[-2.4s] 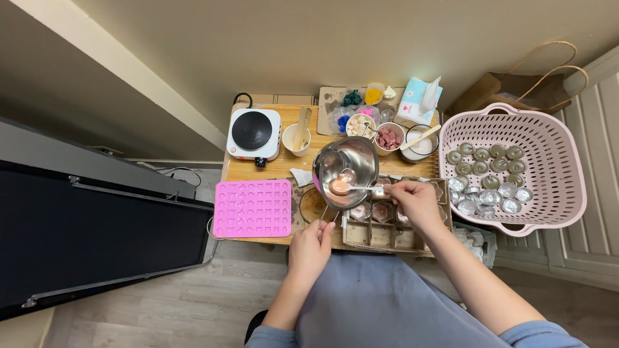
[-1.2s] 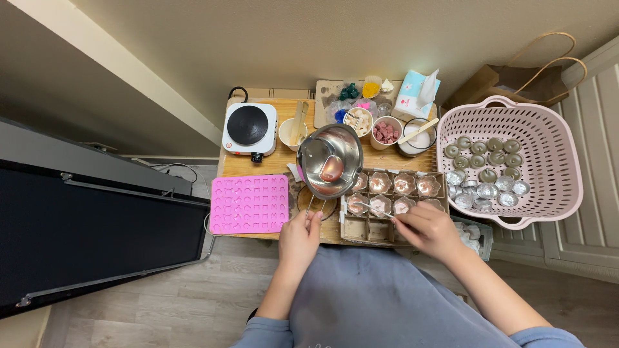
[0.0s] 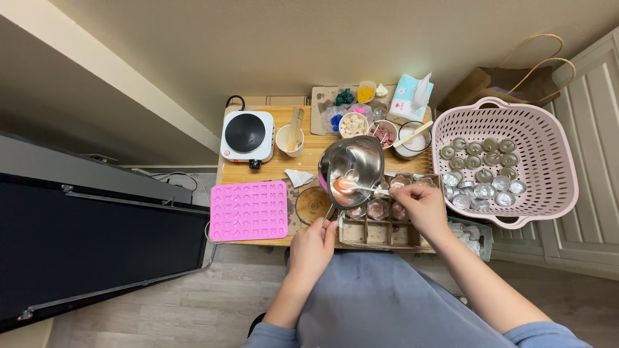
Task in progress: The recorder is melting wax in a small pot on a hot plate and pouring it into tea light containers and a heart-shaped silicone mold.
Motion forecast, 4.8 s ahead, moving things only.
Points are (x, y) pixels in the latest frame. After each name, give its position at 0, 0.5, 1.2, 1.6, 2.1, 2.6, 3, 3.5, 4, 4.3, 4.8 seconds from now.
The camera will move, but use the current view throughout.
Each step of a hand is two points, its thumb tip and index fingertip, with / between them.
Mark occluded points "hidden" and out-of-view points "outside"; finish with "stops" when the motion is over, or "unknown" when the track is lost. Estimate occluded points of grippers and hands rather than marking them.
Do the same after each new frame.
stainless steel melting pot: (352, 171) (354, 169) (345, 164) (347, 165) (362, 168) (375, 174) (379, 173) (373, 170) (365, 163) (369, 164) (373, 165)
white plastic spoon: (362, 189) (381, 183) (400, 217) (403, 213) (406, 188) (391, 186) (387, 192) (416, 190) (430, 220) (429, 219) (435, 220)
left hand: (335, 223)/(329, 232) (337, 220)/(331, 230) (330, 215)/(325, 224) (331, 216)/(326, 224) (343, 219)/(336, 229) (352, 223)/(344, 231) (355, 223)/(347, 231) (351, 219)/(342, 228) (344, 213)/(337, 220) (347, 214)/(340, 223) (349, 215)/(342, 222)
right hand: (395, 192)/(392, 196) (414, 187)/(412, 193) (425, 230)/(429, 230) (428, 230)/(430, 230) (439, 203)/(443, 204) (419, 196)/(421, 200) (420, 196)/(419, 205) (455, 200)/(451, 205) (463, 232)/(460, 235) (456, 238)/(458, 235) (466, 235)/(469, 235)

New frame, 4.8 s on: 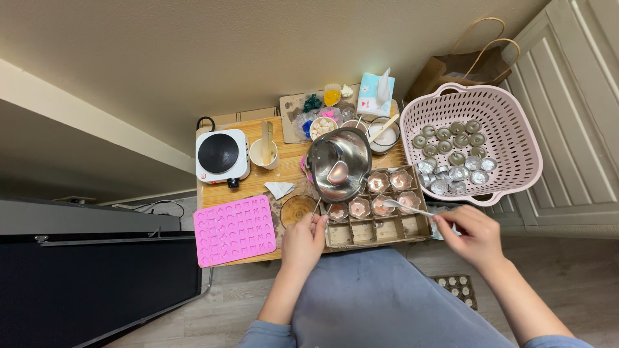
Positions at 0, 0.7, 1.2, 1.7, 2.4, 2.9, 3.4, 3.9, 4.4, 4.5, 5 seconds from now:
stainless steel melting pot: (339, 164) (367, 169) (372, 168) (372, 166) (345, 153) (333, 154) (323, 156) (285, 160) (281, 163) (288, 162) (305, 157)
white plastic spoon: (407, 208) (386, 178) (378, 187) (408, 186) (430, 207) (428, 208) (439, 186) (325, 161) (302, 175) (304, 177) (344, 171)
left hand: (325, 217)/(320, 225) (347, 220)/(339, 228) (350, 220)/(342, 227) (350, 218)/(343, 225) (328, 206)/(324, 214) (319, 208)/(316, 219) (313, 213)/(313, 225) (286, 220)/(287, 231) (279, 224)/(278, 234) (285, 223)/(282, 233) (300, 217)/(297, 227)
right hand: (437, 217)/(440, 216) (410, 186)/(414, 187) (410, 189)/(410, 198) (446, 194)/(444, 200) (459, 222)/(463, 221) (452, 222)/(455, 221) (479, 192)/(477, 200) (361, 164)/(365, 164) (333, 175)/(338, 179) (334, 174)/(338, 182) (381, 171)/(382, 180)

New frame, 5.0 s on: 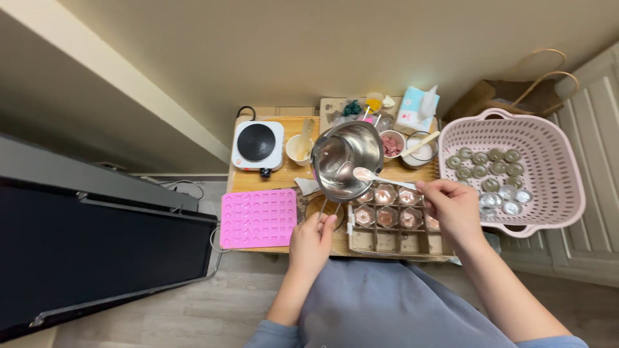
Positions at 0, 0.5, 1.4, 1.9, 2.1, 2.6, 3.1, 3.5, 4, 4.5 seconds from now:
stainless steel melting pot: (347, 160) (357, 154) (358, 151) (363, 151) (365, 151) (392, 168) (400, 172) (392, 169) (368, 154) (367, 157)
white plastic spoon: (383, 180) (450, 214) (457, 232) (457, 236) (456, 233) (427, 188) (402, 195) (417, 197) (431, 232) (433, 233)
left hand: (333, 217)/(328, 226) (343, 211)/(338, 220) (344, 208)/(341, 216) (347, 208)/(344, 215) (349, 208)/(344, 216) (369, 221)/(362, 228) (374, 224)/(366, 231) (369, 221)/(362, 229) (350, 209)/(345, 218) (349, 212)/(344, 221)
right hand: (421, 186)/(420, 195) (489, 231)/(485, 235) (489, 251)/(487, 252) (485, 254)/(488, 253) (485, 252)/(489, 252) (456, 207)/(459, 210) (433, 207)/(432, 216) (456, 210)/(454, 218) (464, 247)/(461, 252) (459, 251)/(463, 253)

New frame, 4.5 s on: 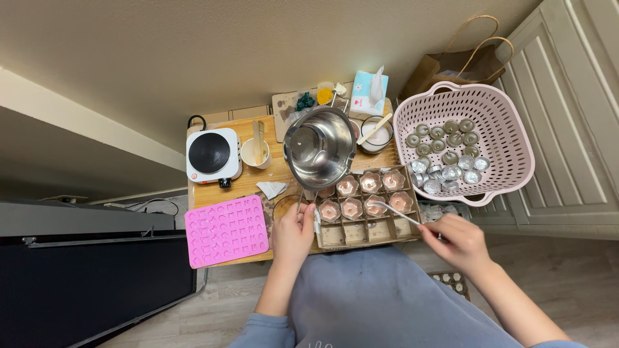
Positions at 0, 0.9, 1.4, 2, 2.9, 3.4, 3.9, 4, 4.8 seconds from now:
stainless steel melting pot: (320, 148) (334, 156) (333, 157) (295, 152) (251, 156) (189, 171) (172, 157) (178, 151) (192, 144)
white plastic spoon: (397, 213) (348, 172) (348, 179) (368, 214) (361, 184) (271, 149) (258, 143) hidden hidden
left hand: (311, 206)/(309, 216) (320, 215)/(316, 223) (321, 216)/(317, 224) (297, 210)/(298, 219) (261, 214)/(266, 222) (204, 223)/(209, 233) (183, 207)/(187, 216) (189, 200)/(193, 208) (198, 190)/(201, 200)
right hand: (422, 226)/(427, 227) (376, 182)/(379, 187) (382, 182)/(387, 193) (392, 227)/(398, 228) (390, 191)/(393, 192) (282, 147)/(290, 145) (259, 146)/(273, 141) (251, 166)/(264, 164) (237, 181)/(245, 185)

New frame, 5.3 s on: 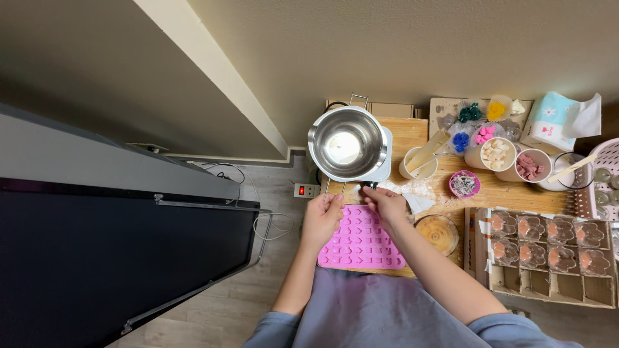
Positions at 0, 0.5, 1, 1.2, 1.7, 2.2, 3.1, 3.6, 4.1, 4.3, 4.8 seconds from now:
stainless steel melting pot: (347, 144) (347, 142) (347, 144) (348, 143) (353, 145) (358, 148) (387, 160) (386, 164) (387, 163) (388, 163) (393, 167)
folded white tissue: (420, 203) (420, 203) (420, 203) (420, 203) (409, 197) (406, 207) (422, 172) (425, 171) (422, 170) (426, 168) (433, 172)
left hand: (340, 196)/(341, 207) (341, 196)/(341, 207) (341, 196)/(341, 208) (341, 197)/(343, 206) (345, 198)/(345, 209) (352, 211)/(354, 217) (386, 227)/(389, 235) (386, 233)/(390, 242) (386, 230)/(389, 240) (385, 230)/(387, 242) (384, 224)/(392, 237)
right hand: (367, 190)/(368, 191) (372, 188)/(366, 189) (364, 187)/(375, 190) (360, 186)/(374, 190) (400, 199)/(409, 189) (410, 213)/(416, 204) (430, 171)/(437, 161) (429, 170)/(441, 177) (427, 171)/(426, 175) (431, 170)/(429, 168) (438, 172)/(439, 167)

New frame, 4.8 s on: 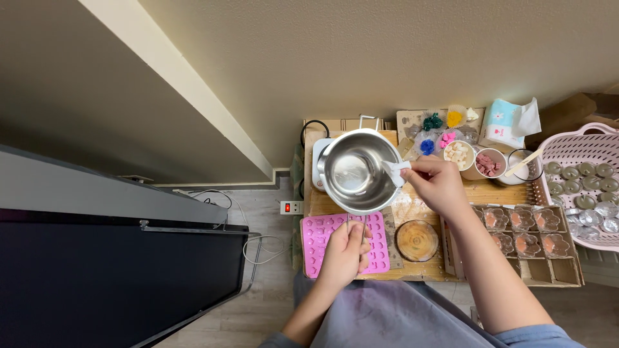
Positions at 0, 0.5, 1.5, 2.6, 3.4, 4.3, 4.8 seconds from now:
stainless steel melting pot: (362, 171) (367, 168) (372, 171) (368, 166) (374, 167) stops
folded white tissue: (397, 172) (387, 162) (396, 186) (383, 196) (378, 176) (370, 177) (368, 181)
left hand: (359, 225)/(368, 236) (359, 221)/(368, 236) (364, 226)/(374, 240) (365, 223)/(375, 236) stops
right hand: (402, 172)/(403, 167) (414, 156)/(403, 145) (414, 189)/(410, 179) (410, 209)/(396, 194) (395, 179)/(395, 174) (388, 178)/(388, 174) (378, 182)/(388, 181)

